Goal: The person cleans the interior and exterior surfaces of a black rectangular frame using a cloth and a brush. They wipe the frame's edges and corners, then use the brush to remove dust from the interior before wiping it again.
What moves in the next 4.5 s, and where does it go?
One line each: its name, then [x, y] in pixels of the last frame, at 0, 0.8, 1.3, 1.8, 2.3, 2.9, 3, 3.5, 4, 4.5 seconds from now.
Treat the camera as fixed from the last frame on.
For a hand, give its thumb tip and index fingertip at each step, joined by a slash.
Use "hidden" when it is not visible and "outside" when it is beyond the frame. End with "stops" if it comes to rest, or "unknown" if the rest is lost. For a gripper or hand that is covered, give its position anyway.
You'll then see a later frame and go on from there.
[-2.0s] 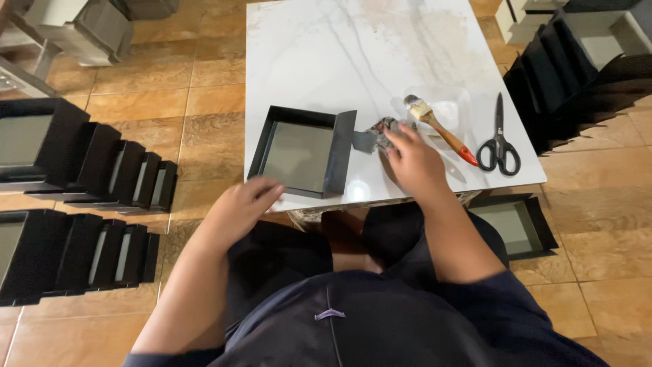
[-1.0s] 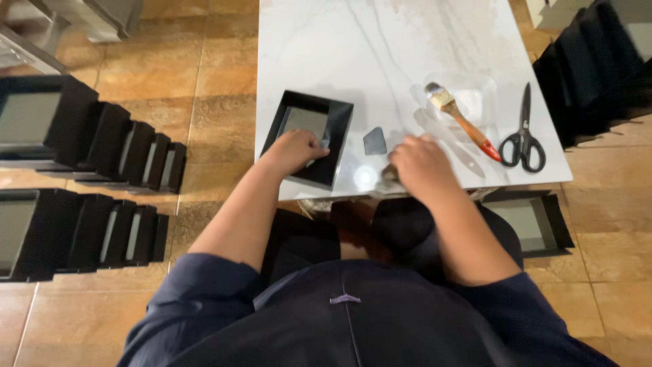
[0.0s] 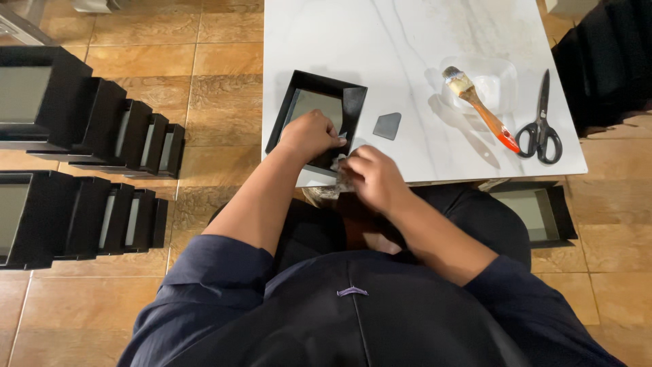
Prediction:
crumpled patterned cloth: [343, 175] [351, 148] [344, 174] [355, 124] [361, 100] [354, 116] [360, 98] [362, 95] [342, 172] [359, 103]
left hand: [342, 142]/[334, 145] [340, 144]/[333, 147] [343, 142]/[334, 148] [340, 144]/[334, 146] [339, 143]/[334, 146] [340, 142]/[333, 146] [341, 143]/[333, 147] [340, 143]/[334, 146] [343, 144]/[335, 146] [330, 150]/[334, 120]
right hand: [345, 173]/[345, 168] [353, 137]/[361, 147] [347, 170]/[355, 172] [359, 122]/[357, 121] [362, 91]/[363, 90] [357, 114]/[355, 103] [361, 90]/[367, 81] [364, 84]/[366, 81] [357, 168]/[354, 167] [358, 98]/[357, 96]

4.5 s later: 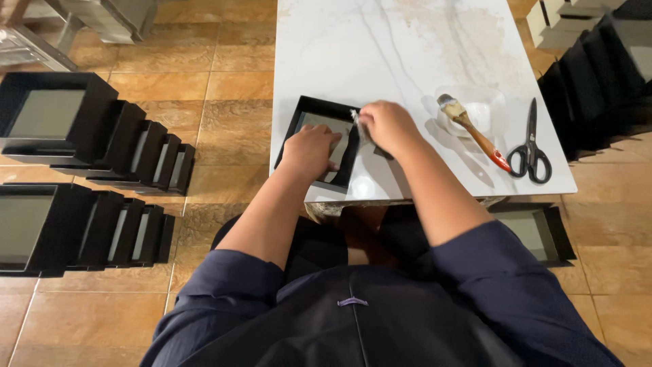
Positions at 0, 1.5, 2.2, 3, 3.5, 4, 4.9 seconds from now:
crumpled patterned cloth: [362, 126] [360, 156] [359, 168] [351, 200] [360, 144] [360, 195] [367, 122]
right hand: [361, 122]/[360, 121] [361, 146]/[356, 145] [360, 152]/[358, 155] [354, 188]/[351, 185] [361, 133]/[357, 135] [365, 192]/[367, 185] [376, 108]/[362, 110]

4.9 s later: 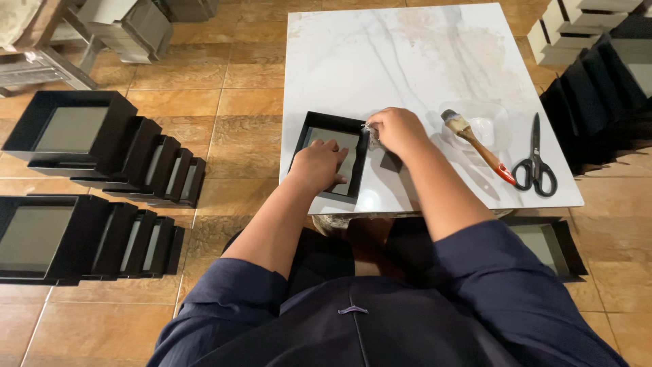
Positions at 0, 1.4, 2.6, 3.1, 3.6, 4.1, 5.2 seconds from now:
black rectangular box frame: [329, 156] [329, 155] [329, 158] [329, 158] [329, 159] [350, 141] [352, 134]
crumpled patterned cloth: [373, 136] [371, 139] [395, 171] [366, 194] [408, 193] [380, 188] [372, 145]
left hand: [346, 181]/[345, 152] [345, 181]/[346, 152] [362, 179]/[361, 156] [357, 185]/[361, 179] [291, 172]/[283, 175] [336, 172]/[324, 142] [322, 135]/[314, 129]
right hand: [381, 122]/[368, 124] [376, 127]/[367, 125] [395, 170]/[393, 162] [393, 187]/[395, 163] [411, 183]/[412, 186] [383, 196]/[380, 188] [378, 160]/[370, 152]

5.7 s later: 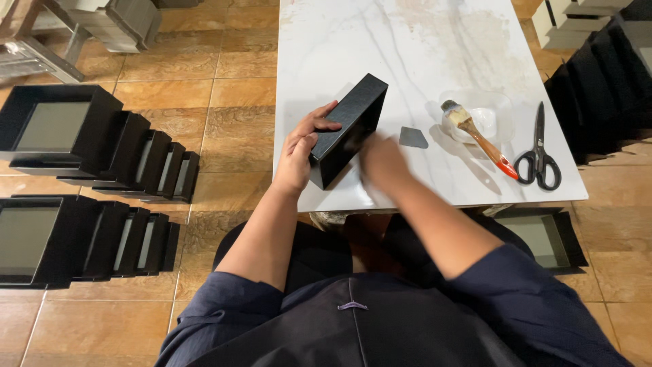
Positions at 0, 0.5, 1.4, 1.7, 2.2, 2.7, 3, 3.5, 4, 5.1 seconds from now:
crumpled patterned cloth: [367, 153] [353, 160] [329, 174] [363, 131] [358, 145] [329, 172] [333, 175] [357, 149] hidden [375, 157]
right hand: [373, 154]/[367, 155] [321, 178]/[324, 182] [322, 188]/[327, 195] [348, 145]/[354, 143] [353, 158]/[355, 152] [338, 185]/[325, 190] [338, 193]/[331, 198] [355, 155]/[357, 160] [331, 173]/[333, 179] [374, 165]/[379, 159]

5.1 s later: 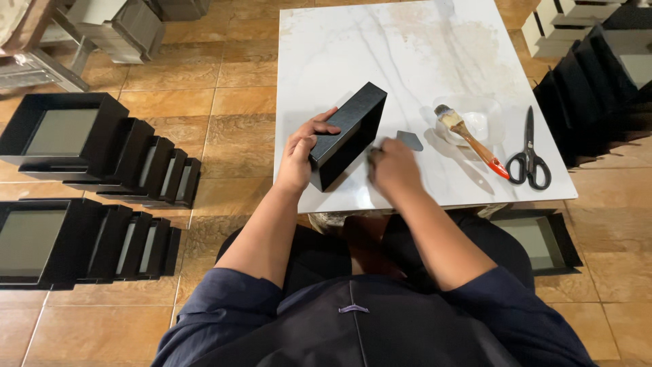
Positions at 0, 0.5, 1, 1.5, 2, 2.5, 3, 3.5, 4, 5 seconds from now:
crumpled patterned cloth: [374, 159] [328, 179] [331, 177] [362, 147] [368, 143] [376, 146] [371, 153] hidden hidden [359, 172]
right hand: [374, 167]/[378, 161] [338, 198]/[328, 195] [343, 193]/[332, 196] [371, 154]/[365, 161] [376, 155]/[369, 152] [373, 161]/[371, 159] [367, 159]/[366, 163] [344, 173]/[345, 173] [328, 184]/[330, 185] [360, 173]/[357, 171]

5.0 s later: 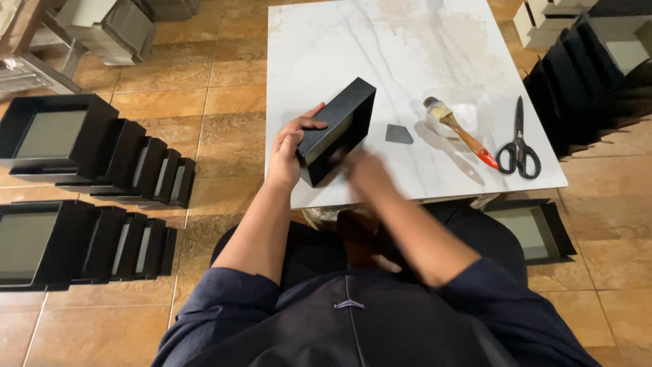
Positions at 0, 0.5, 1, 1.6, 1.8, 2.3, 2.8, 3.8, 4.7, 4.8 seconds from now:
crumpled patterned cloth: [344, 163] [398, 126] [409, 155] stops
small gray scraper card: [398, 135] [397, 134] [395, 133] [358, 171] [349, 158] hidden hidden hidden hidden hidden
right hand: [352, 167]/[349, 165] [394, 145]/[397, 126] [390, 145]/[398, 126] [352, 176]/[347, 168] [349, 167]/[349, 156] [337, 172]/[338, 171] [348, 149]/[355, 140] [334, 190]/[330, 186] [346, 158]/[349, 158] [347, 141]/[354, 141]

